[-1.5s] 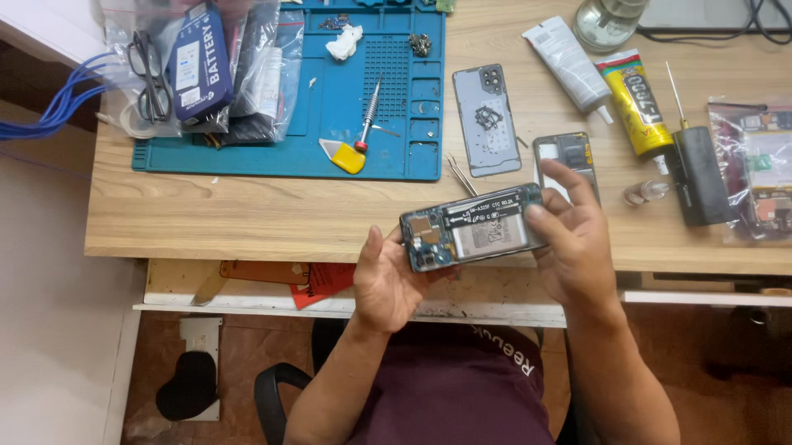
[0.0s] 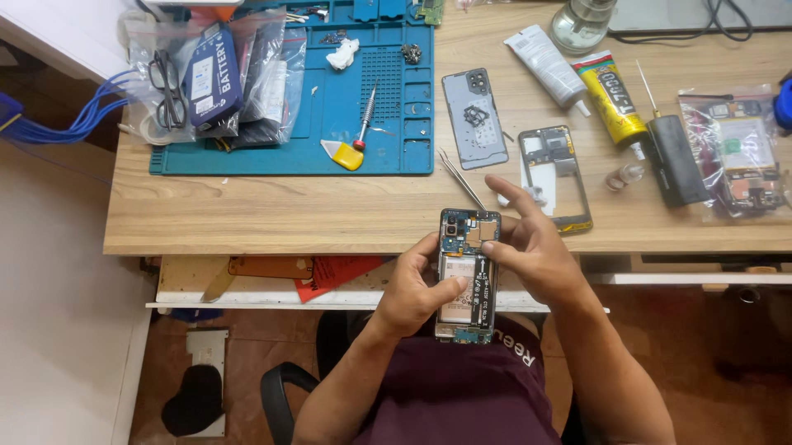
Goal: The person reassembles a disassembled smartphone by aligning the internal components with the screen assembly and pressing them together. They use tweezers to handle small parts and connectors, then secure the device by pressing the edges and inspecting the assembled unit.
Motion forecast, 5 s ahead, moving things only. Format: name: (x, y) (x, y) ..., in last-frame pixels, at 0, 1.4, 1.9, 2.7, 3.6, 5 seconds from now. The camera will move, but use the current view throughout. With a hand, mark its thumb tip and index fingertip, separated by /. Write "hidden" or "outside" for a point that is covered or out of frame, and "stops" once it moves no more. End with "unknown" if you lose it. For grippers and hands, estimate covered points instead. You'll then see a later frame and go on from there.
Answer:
opened smartphone with exposed battery and board: (468, 276) (425, 244) (413, 227) (404, 222) stops
black phone midframe: (554, 179) (554, 179) (554, 179) (554, 179) (554, 179) (468, 185)
left hand: (470, 285)/(472, 245) (424, 256)/(412, 227) (413, 245)/(401, 218) (367, 257)/(343, 218) (408, 251)/(361, 204) (411, 152)/(413, 125)
right hand: (481, 258)/(483, 181) (432, 313)/(444, 256) (415, 284)/(435, 213) (431, 254)/(418, 194) (534, 225)/(595, 186) (524, 190)/(512, 151)

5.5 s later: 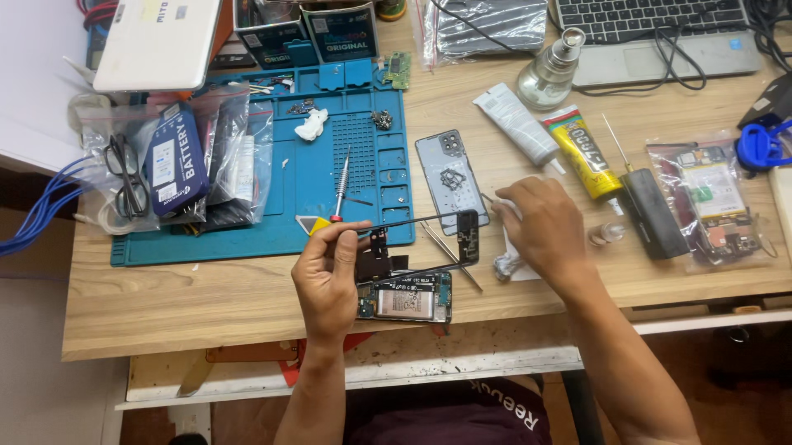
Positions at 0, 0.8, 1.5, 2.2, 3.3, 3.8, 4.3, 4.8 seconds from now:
black phone midframe: (415, 246) (432, 255) (439, 270) (441, 278) (445, 285) (459, 292) (464, 298) (470, 307)
small crumpled white tissue: (507, 262) (487, 251) hidden hidden hidden hidden hidden hidden
left hand: (350, 239)/(362, 233) (376, 241)/(386, 242) (401, 251)/(412, 246) (406, 258)/(419, 252) (425, 272)/(425, 263) (434, 284)/(426, 279) (440, 291)/(428, 283) (442, 289)/(428, 282)
right hand: (500, 213)/(500, 203) (468, 243)/(466, 241) (428, 255)/(430, 255) (428, 255)/(428, 258) (441, 268)/(447, 267) (458, 281)/(462, 275) (472, 291)/(470, 294) (476, 304)/(473, 287)

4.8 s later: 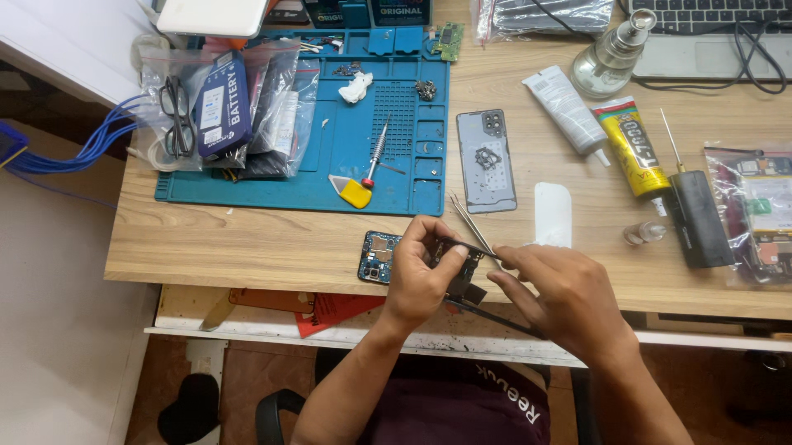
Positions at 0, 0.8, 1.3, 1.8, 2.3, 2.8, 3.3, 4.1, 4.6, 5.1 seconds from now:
black phone midframe: (489, 286) (496, 287) (491, 283) (523, 272) (573, 253) (572, 244) (582, 239) stops
left hand: (464, 258)/(452, 248) (460, 247)/(448, 238) (465, 238)/(454, 229) (506, 225)/(500, 217) (483, 239)/(480, 204) (424, 262)/(419, 235) (424, 304)/(412, 238) (394, 312)/(380, 241) (387, 316)/(381, 244) (329, 296)/(315, 256)
right hand: (497, 275)/(496, 258) (598, 283)/(513, 287) (571, 291)/(524, 267) (517, 318)/(567, 269) (554, 295)/(626, 255) (548, 280)/(626, 251) (555, 275)/(631, 245) (427, 321)/(428, 274) (434, 301)/(420, 286) (431, 303)/(430, 279)

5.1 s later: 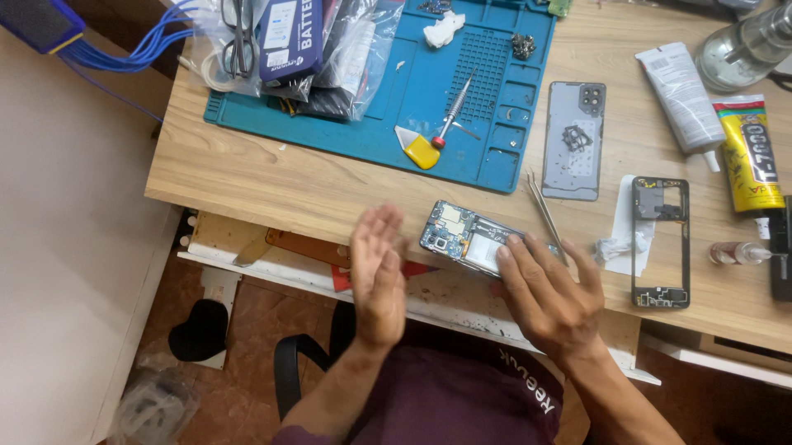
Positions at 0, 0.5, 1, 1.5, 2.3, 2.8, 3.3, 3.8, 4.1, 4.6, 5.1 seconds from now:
opened smartphone with exposed battery and board: (478, 244) (501, 250) (532, 305) (542, 306) (551, 295) (549, 294) (548, 294) (551, 295) (545, 288) (545, 261) (547, 271)
left hand: (397, 260)/(378, 213) (497, 265)/(497, 224) (525, 289)/(551, 269) (544, 288)/(571, 273) (544, 275)/(566, 267) (545, 277)/(565, 266) (551, 274)/(576, 255) (556, 278)/(570, 260) (550, 272)/(564, 247) (535, 263)/(541, 231) (503, 228)/(520, 240)
right hand: (498, 285)/(501, 260) (489, 326)/(514, 289) (576, 286)/(605, 227) (578, 280)/(597, 239) (564, 281)/(585, 235) (557, 280)/(581, 236) (563, 277)/(581, 233) (565, 265)/(604, 210) (579, 275)/(627, 222) (553, 322)/(594, 270) (573, 322)/(598, 275)

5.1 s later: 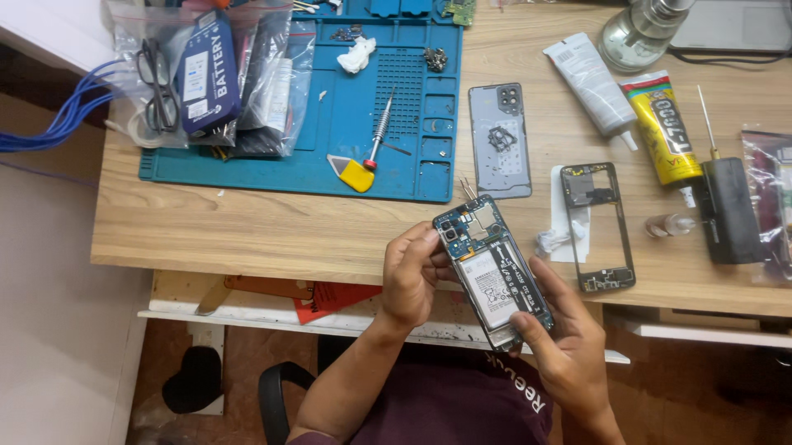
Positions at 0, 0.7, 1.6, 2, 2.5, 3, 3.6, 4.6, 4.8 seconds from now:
opened smartphone with exposed battery and board: (493, 273) (487, 273) (488, 283) (484, 286) (483, 286) (498, 262) (485, 256) (483, 259) (495, 264)
black phone midframe: (598, 227) (598, 227) (598, 227) (598, 227) (598, 227) (598, 227) (598, 227) (582, 232) (571, 231)
left hand: (436, 241)/(455, 250) (478, 242)/(473, 234) (453, 227)/(448, 247) (452, 223)/(457, 245) (472, 239)/(470, 239) (439, 244)/(523, 225) (439, 241)/(498, 216) (483, 261)/(509, 223) (495, 269)/(530, 228)
right hand: (518, 323)/(537, 271) (502, 326)/(526, 275) (504, 336)/(525, 284) (506, 339)/(523, 287) (503, 338)/(520, 285) (520, 316)/(542, 262) (574, 292)/(662, 261) (565, 304)/(679, 270) (558, 306)/(669, 266)

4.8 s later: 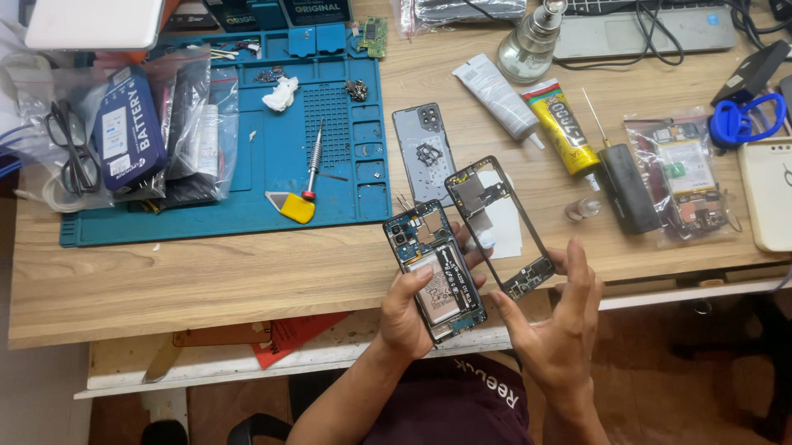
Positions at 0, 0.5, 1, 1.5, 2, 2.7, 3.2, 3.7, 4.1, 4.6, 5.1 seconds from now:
opened smartphone with exposed battery and board: (434, 272) (434, 277) (411, 272) (395, 273) (396, 271) (394, 275) (399, 280) (400, 281) (386, 279) (389, 277) (393, 289)
black phone midframe: (500, 230) (506, 228) (479, 242) (464, 247) (462, 248) (461, 249) (472, 263) (469, 268) (478, 263) (482, 263) (474, 262)
small crumpled white tissue: (483, 241) (472, 232) stops
left hand: (434, 276)/(461, 233) (430, 274)/(452, 237) (420, 283)/(423, 227) (402, 278)/(407, 232) (399, 272)/(411, 229) (391, 276)/(419, 234) (392, 277)/(430, 242) (395, 280)/(431, 245) (345, 259)/(399, 233) (353, 253)/(406, 238) (374, 271)/(420, 246)
right hand: (499, 300)/(579, 247) (505, 300)/(589, 246) (482, 312)/(555, 250) (466, 317)/(529, 254) (468, 327)/(527, 257) (521, 295)/(523, 251) (550, 282)/(472, 276) (517, 282)/(468, 275) (528, 283)/(481, 266) (532, 290)/(478, 267) (530, 285)/(476, 281)

